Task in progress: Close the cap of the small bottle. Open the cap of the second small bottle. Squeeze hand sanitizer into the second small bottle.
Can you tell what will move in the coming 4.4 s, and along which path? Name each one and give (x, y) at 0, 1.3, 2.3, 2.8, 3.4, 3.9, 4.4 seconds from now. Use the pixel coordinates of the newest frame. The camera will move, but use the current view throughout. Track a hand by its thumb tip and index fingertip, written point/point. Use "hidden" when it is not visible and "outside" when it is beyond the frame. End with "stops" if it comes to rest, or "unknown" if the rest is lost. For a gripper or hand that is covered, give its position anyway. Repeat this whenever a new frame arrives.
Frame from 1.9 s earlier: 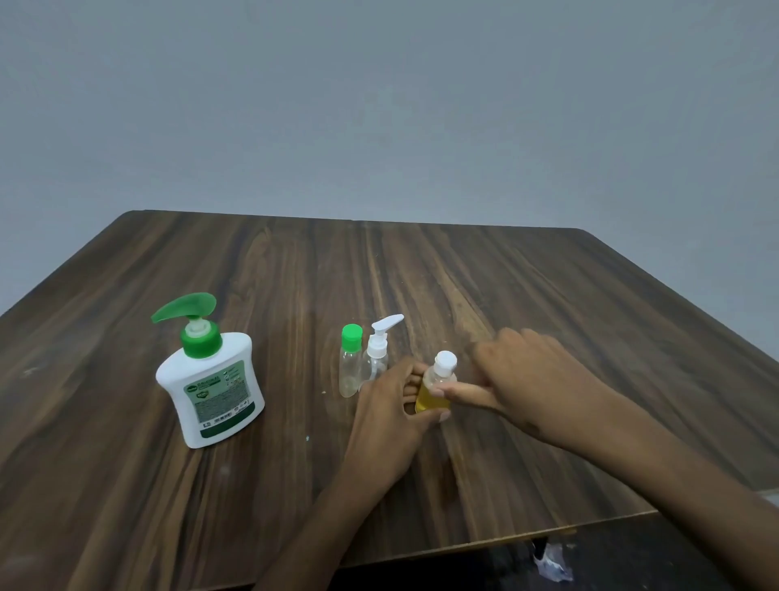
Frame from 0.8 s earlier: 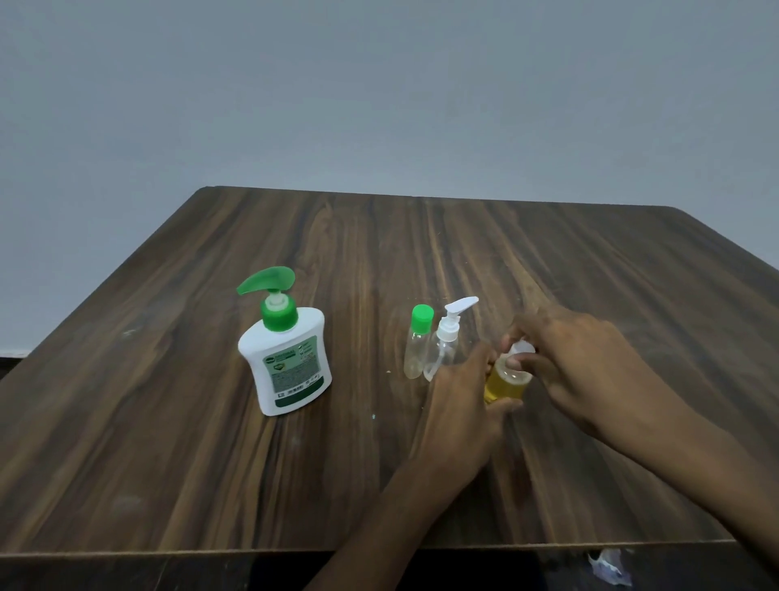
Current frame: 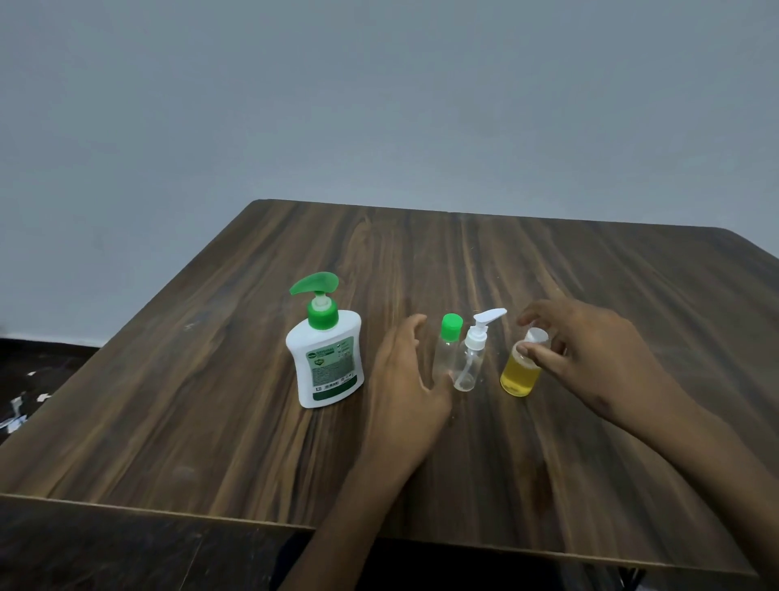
small clear bottle: (446, 358) (436, 501) (243, 333) (282, 313) (261, 319) (275, 310) (277, 315)
green bottle cap: (452, 327) (483, 420) (305, 216) (336, 243) (327, 220) (327, 231) (323, 241)
left hand: (449, 369)/(424, 314) (415, 445)/(461, 476) (249, 341)/(256, 322) (283, 315)/(293, 293) (264, 327)/(266, 304) (267, 322)/(273, 300) (269, 331)/(272, 303)
right hand: (520, 348)/(520, 329) (432, 433)/(448, 426) (278, 219)/(272, 226) (317, 226)/(330, 257) (317, 219)/(338, 230) (315, 225)/(332, 246) (310, 230)/(329, 249)

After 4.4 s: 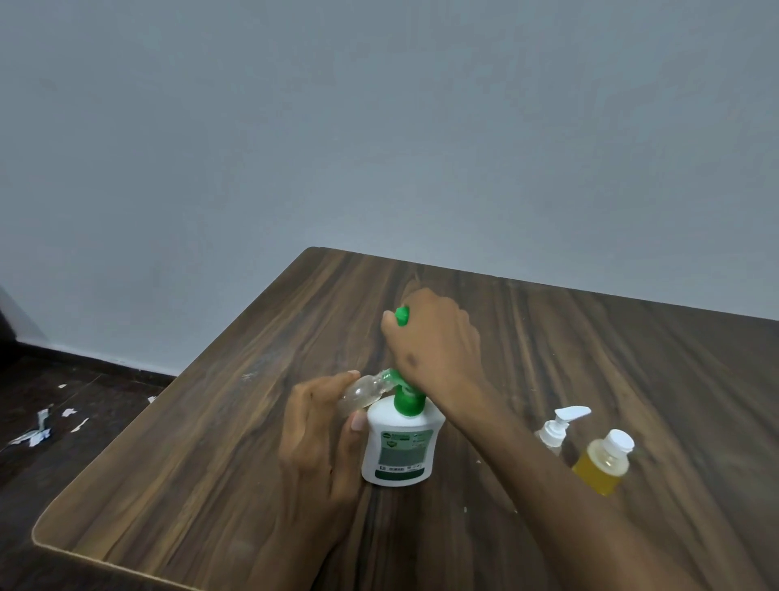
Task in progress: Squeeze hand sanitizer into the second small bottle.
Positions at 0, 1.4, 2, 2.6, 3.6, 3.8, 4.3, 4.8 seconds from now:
left hand: (352, 410)/(355, 380) (343, 414)/(343, 390) (347, 413)/(342, 392) (350, 416)/(350, 395) stops

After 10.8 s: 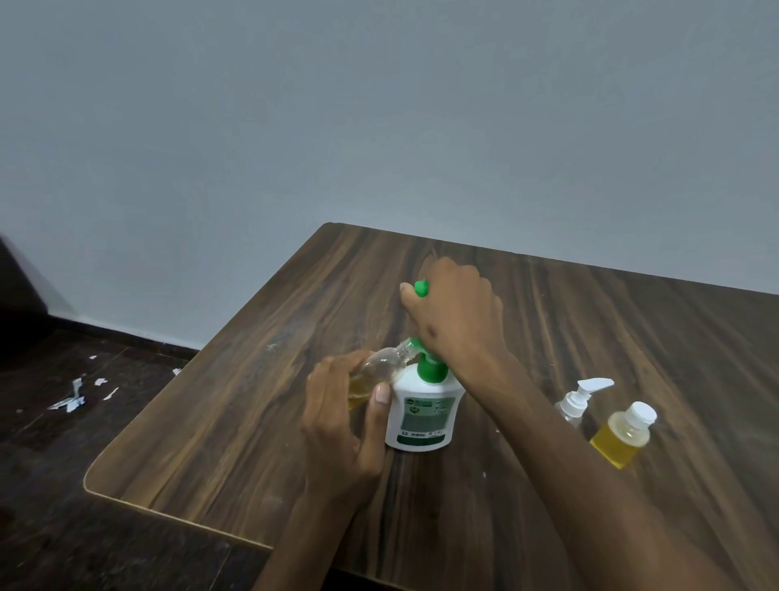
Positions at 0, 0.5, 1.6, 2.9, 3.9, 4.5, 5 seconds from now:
left hand: (376, 384)/(376, 362) (373, 382)/(377, 358) (371, 381)/(368, 351) (374, 387)/(373, 355) (377, 383)/(358, 351) stops

